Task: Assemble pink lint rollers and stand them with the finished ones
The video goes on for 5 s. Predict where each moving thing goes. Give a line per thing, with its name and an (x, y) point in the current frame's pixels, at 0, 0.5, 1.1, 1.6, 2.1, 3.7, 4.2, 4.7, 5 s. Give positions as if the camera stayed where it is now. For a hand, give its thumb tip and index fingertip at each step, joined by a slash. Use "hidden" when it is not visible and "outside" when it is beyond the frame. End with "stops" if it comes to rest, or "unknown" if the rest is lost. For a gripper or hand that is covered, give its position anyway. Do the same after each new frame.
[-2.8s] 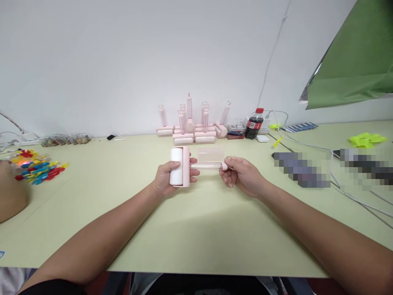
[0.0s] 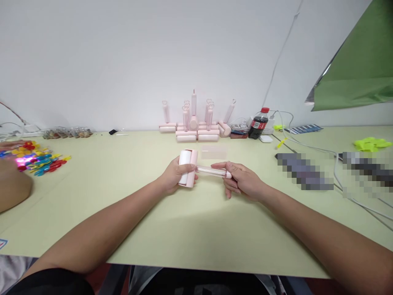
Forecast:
pink lint roller head with white roll: (188, 168) (189, 163) (228, 139) (206, 144) (194, 154) (169, 130) (178, 120) stops
clear roller handle with pink loop: (212, 171) (215, 165) (239, 149) (225, 152) (216, 161) (163, 106) (173, 102) (178, 103) (178, 103)
translucent pink roller cover: (214, 153) (214, 153) (214, 153) (182, 152) (183, 152) (172, 133) hidden hidden hidden
left hand: (198, 166)/(192, 161) (188, 157)/(188, 153) (190, 165)/(184, 149) (182, 154)/(177, 148) (185, 150)/(182, 148) (176, 136)/(169, 129) (180, 114)/(178, 119) (172, 116)/(169, 116) (169, 131)/(165, 128)
right hand: (224, 162)/(209, 165) (228, 157)/(217, 160) (243, 147)/(238, 145) (238, 152)/(229, 151) (230, 161)/(219, 160) (218, 168)/(209, 165) (210, 176)/(204, 177) stops

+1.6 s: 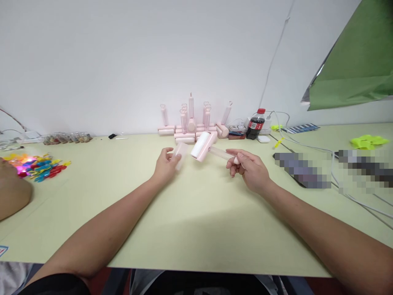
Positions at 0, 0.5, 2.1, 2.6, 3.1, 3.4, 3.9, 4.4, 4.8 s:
pink lint roller head with white roll: (203, 146) (192, 157) (167, 133) (176, 123) stops
clear roller handle with pink loop: (222, 154) (214, 163) (160, 110) (170, 106) (175, 107) stops
translucent pink roller cover: (180, 155) (181, 154) (170, 136) hidden hidden hidden hidden hidden hidden
left hand: (181, 156)/(176, 151) (183, 153)/(181, 150) (174, 138)/(167, 132) (178, 117)/(176, 122) (170, 119)/(167, 120) (168, 135)/(164, 131) (179, 163)/(175, 153) (166, 126)/(162, 119) (167, 119)/(162, 107)
right hand: (235, 153)/(226, 153) (228, 162)/(217, 161) (215, 170)/(207, 167) (208, 177)/(203, 179) (207, 180)/(202, 180) (207, 179)/(203, 179) (210, 174)/(207, 173) (208, 180)/(205, 178) (209, 178)/(207, 177)

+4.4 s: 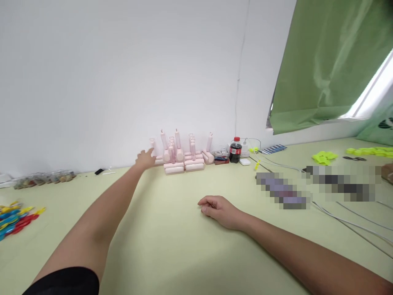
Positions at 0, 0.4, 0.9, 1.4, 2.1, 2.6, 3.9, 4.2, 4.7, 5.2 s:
pink lint roller frame: (157, 161) (157, 161) (157, 160) (152, 159) (175, 190) (152, 182) (192, 202) (191, 210) (193, 222) (191, 222)
translucent pink roller cover: hidden hidden hidden hidden (185, 190) (173, 185) hidden hidden hidden (173, 186)
white adhesive roll: hidden hidden hidden hidden hidden (160, 180) (198, 198) (195, 202) (196, 208) (193, 205)
clear roller handle tube: (154, 149) (154, 150) (153, 150) (149, 148) (156, 191) (136, 185) hidden (170, 223) (173, 237) (185, 251)
pink heart loop cap: (152, 141) (152, 142) (152, 142) (148, 140) (137, 191) (120, 188) hidden (153, 234) (155, 256) (178, 286)
left hand: (156, 157)/(152, 150) (157, 150)/(151, 140) (156, 149)/(147, 140) (153, 148)/(149, 148) (174, 189)/(177, 189) (152, 178)/(153, 180) (195, 202)/(197, 193) (192, 204)/(196, 196) (191, 210)/(185, 196) (188, 206)/(179, 202)
right hand: (200, 211)/(198, 208) (201, 208)/(200, 207) (201, 209)/(200, 206) (201, 211)/(199, 208) (182, 196)/(182, 187) (176, 192)/(175, 185) (193, 209)/(192, 200) (192, 214)/(190, 204) (191, 212)/(188, 205) (190, 207)/(190, 211)

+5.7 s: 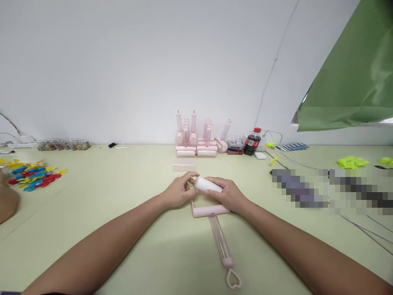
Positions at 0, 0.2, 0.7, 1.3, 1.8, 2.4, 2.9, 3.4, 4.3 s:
white adhesive roll: (208, 186) (208, 187) (208, 188) (200, 181) (200, 183) (182, 172) (166, 161) (168, 159) (168, 157)
round pink end cap: (195, 182) (195, 184) (192, 187) hidden hidden hidden (184, 181) (182, 177) (179, 173)
left hand: (197, 191)/(200, 178) (194, 186)/(198, 179) (194, 189)/(196, 185) (186, 180)/(189, 177) (192, 181)/(187, 186) (176, 161)/(173, 167) (169, 154)/(166, 157) (170, 155)/(170, 152) (177, 173)/(181, 161)
right hand: (205, 191)/(202, 181) (205, 193)/(202, 182) (205, 191)/(204, 181) (213, 183)/(206, 177) (212, 184)/(207, 177) (213, 184)/(207, 178) (203, 191)/(197, 193) (181, 188)/(183, 186) (171, 187)/(179, 176)

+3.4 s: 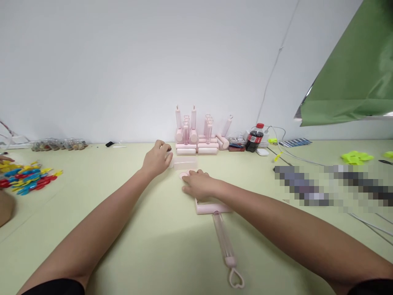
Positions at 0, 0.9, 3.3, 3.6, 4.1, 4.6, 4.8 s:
pink lint roller frame: (214, 208) (214, 208) (218, 211) (220, 212) (222, 216) (219, 167) (224, 164)
clear roller handle tube: (223, 236) (223, 236) hidden hidden hidden (220, 199) (220, 201)
left hand: (171, 153)/(170, 150) (178, 172)/(182, 159) (224, 210)/(226, 209) (226, 211)/(226, 210) (229, 212)/(227, 215) (214, 166)/(210, 174) (219, 165)/(216, 168)
right hand: (183, 187)/(184, 185) (172, 186)/(180, 175) (220, 204)/(219, 205) (218, 204)/(220, 206) (219, 197)/(217, 201) (227, 199)/(219, 201) (226, 200)/(217, 199)

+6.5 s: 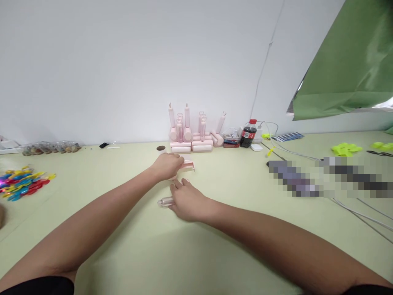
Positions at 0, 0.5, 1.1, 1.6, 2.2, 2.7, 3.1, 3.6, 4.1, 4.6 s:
clear roller handle tube: (166, 202) (167, 202) (166, 199) (171, 201) (174, 198) (192, 190) (194, 191) (157, 165) (158, 162) (159, 162)
pink heart loop cap: hidden hidden hidden hidden hidden hidden (209, 195) (211, 188) (187, 151) (170, 153)
left hand: (178, 168)/(177, 169) (173, 177)/(175, 176) (175, 169)/(178, 170) (168, 177)/(169, 182) (167, 181)/(168, 187) (196, 191)/(194, 192) (187, 181)/(182, 192) (150, 156)/(150, 163) (162, 155)/(155, 160) (166, 161)/(159, 160)
right hand: (170, 205)/(172, 192) (168, 206)/(167, 194) (167, 206)/(161, 191) (172, 205)/(171, 194) (175, 204)/(176, 196) (196, 201)/(197, 199) (200, 199)/(213, 201) (197, 194)/(206, 187) (182, 151)/(187, 154) (172, 157)/(169, 155)

